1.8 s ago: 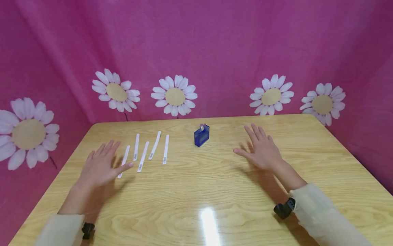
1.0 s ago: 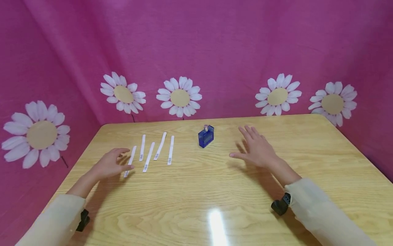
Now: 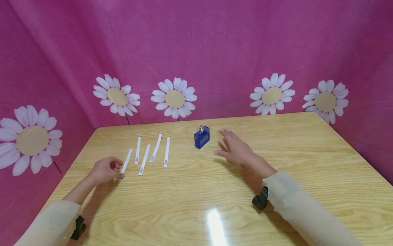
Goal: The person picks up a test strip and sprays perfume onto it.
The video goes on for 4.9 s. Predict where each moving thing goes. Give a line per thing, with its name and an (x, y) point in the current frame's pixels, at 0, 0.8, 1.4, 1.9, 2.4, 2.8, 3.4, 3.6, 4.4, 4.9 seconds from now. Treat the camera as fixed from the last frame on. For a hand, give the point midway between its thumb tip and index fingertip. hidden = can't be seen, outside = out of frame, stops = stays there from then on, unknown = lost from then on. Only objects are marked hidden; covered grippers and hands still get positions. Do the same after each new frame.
blue perfume bottle: (202, 137) (202, 137) (202, 137) (202, 136) (203, 135) (211, 135) (225, 139) (227, 140) stops
white paper test strip: (126, 163) (126, 164) (127, 163) (127, 163) (125, 163) (126, 162) (134, 158) (136, 156) (151, 151) (167, 149)
left hand: (129, 169) (126, 170) (128, 169) (128, 169) (126, 169) (128, 167) (136, 164) (138, 163) (151, 158) (165, 155)
right hand: (219, 140) (209, 134) (204, 132) (201, 133) (202, 130) (208, 130) (220, 132) (221, 134) stops

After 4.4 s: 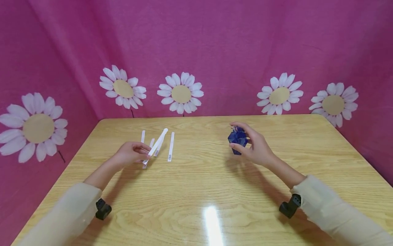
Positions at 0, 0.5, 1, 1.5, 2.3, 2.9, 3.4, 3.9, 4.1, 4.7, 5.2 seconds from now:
blue perfume bottle: (238, 139) (235, 140) (233, 140) (231, 142) (234, 141) (239, 141) (247, 140) (255, 140) (256, 140) stops
white paper test strip: (156, 146) (172, 144) (181, 143) (188, 144) (194, 143) (197, 143) (200, 142) (206, 140) (209, 140) (210, 144) (210, 144)
left hand: (156, 152) (170, 150) (179, 150) (185, 151) (191, 149) (195, 149) (199, 148) (208, 146) (211, 146) (206, 147) (187, 147)
right hand: (231, 133) (229, 134) (226, 134) (223, 137) (225, 136) (230, 136) (238, 134) (247, 133) (248, 134) stops

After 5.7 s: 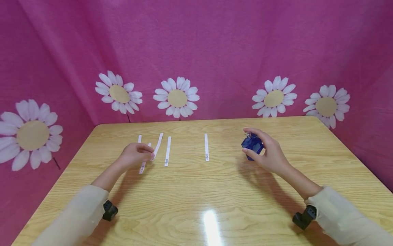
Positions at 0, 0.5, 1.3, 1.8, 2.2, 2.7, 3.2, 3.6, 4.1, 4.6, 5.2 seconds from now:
blue perfume bottle: (252, 145) (253, 145) (255, 146) (255, 145) (257, 146) (257, 146) (258, 147) (258, 148) (256, 148) (250, 148) (242, 148)
white paper test strip: (139, 140) (139, 140) (140, 150) (137, 152) (140, 152) (139, 152) (139, 152) (140, 153) (142, 152) (155, 149) (172, 149)
left hand: (158, 152) (146, 152) (134, 157) (137, 156) (139, 155) (138, 155) (139, 155) (140, 156) (142, 155) (156, 154) (171, 155)
right hand: (244, 139) (245, 139) (247, 140) (247, 140) (249, 140) (250, 141) (250, 141) (250, 142) (248, 141) (242, 141) (234, 142)

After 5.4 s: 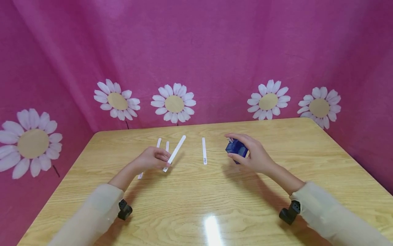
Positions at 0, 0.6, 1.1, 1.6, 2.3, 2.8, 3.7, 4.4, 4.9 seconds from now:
blue perfume bottle: (236, 150) (226, 148) (215, 146) (215, 148) (239, 147) (249, 148) stops
white paper test strip: (174, 153) (184, 154) (186, 154) (185, 153) (187, 150) (192, 148) (194, 152) stops
white paper test strip: (141, 176) (141, 176) (141, 176) (141, 176) (141, 176) (141, 176) (141, 176) (144, 162) (141, 162)
left hand: (174, 160) (183, 162) (185, 161) (184, 159) (188, 156) (196, 153) (186, 157) (150, 166) (140, 166)
right hand: (228, 144) (218, 143) (207, 142) (207, 144) (230, 142) (241, 142) (240, 144) stops

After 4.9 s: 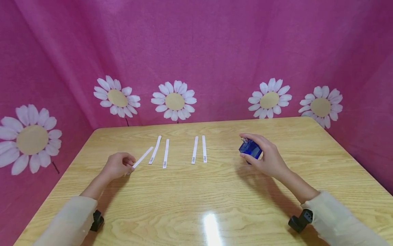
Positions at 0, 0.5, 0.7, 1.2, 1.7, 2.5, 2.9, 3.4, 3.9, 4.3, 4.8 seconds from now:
blue perfume bottle: (251, 150) (251, 149) (251, 149) (249, 150) (246, 149) (240, 150) (237, 149) (233, 149) (229, 150) stops
white paper test strip: (141, 160) (136, 159) (137, 159) (145, 157) (158, 153) (176, 151) (183, 153) (188, 154) (191, 156) stops
left hand: (140, 164) (136, 163) (138, 164) (146, 162) (159, 158) (175, 156) (181, 159) (185, 160) (188, 161) stops
right hand: (242, 144) (243, 144) (243, 144) (241, 145) (239, 145) (232, 144) (229, 144) (225, 144) (220, 145) (220, 147) (220, 149)

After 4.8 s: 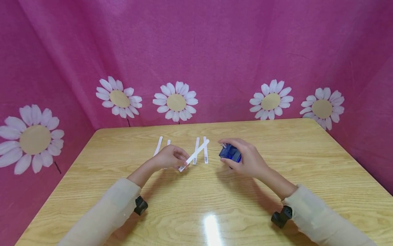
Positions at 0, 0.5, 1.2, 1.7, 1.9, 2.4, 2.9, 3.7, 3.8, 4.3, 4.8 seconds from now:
blue perfume bottle: (230, 154) (241, 151) (247, 150) stops
white paper test strip: (195, 155) (201, 150) (212, 145) (214, 146) (213, 149) stops
left hand: (191, 160) (197, 156) (212, 152) (217, 152) (216, 152) (209, 153) (192, 157) (161, 157) (160, 157) (160, 158) (156, 156)
right hand: (221, 150) (232, 146) (238, 144) stops

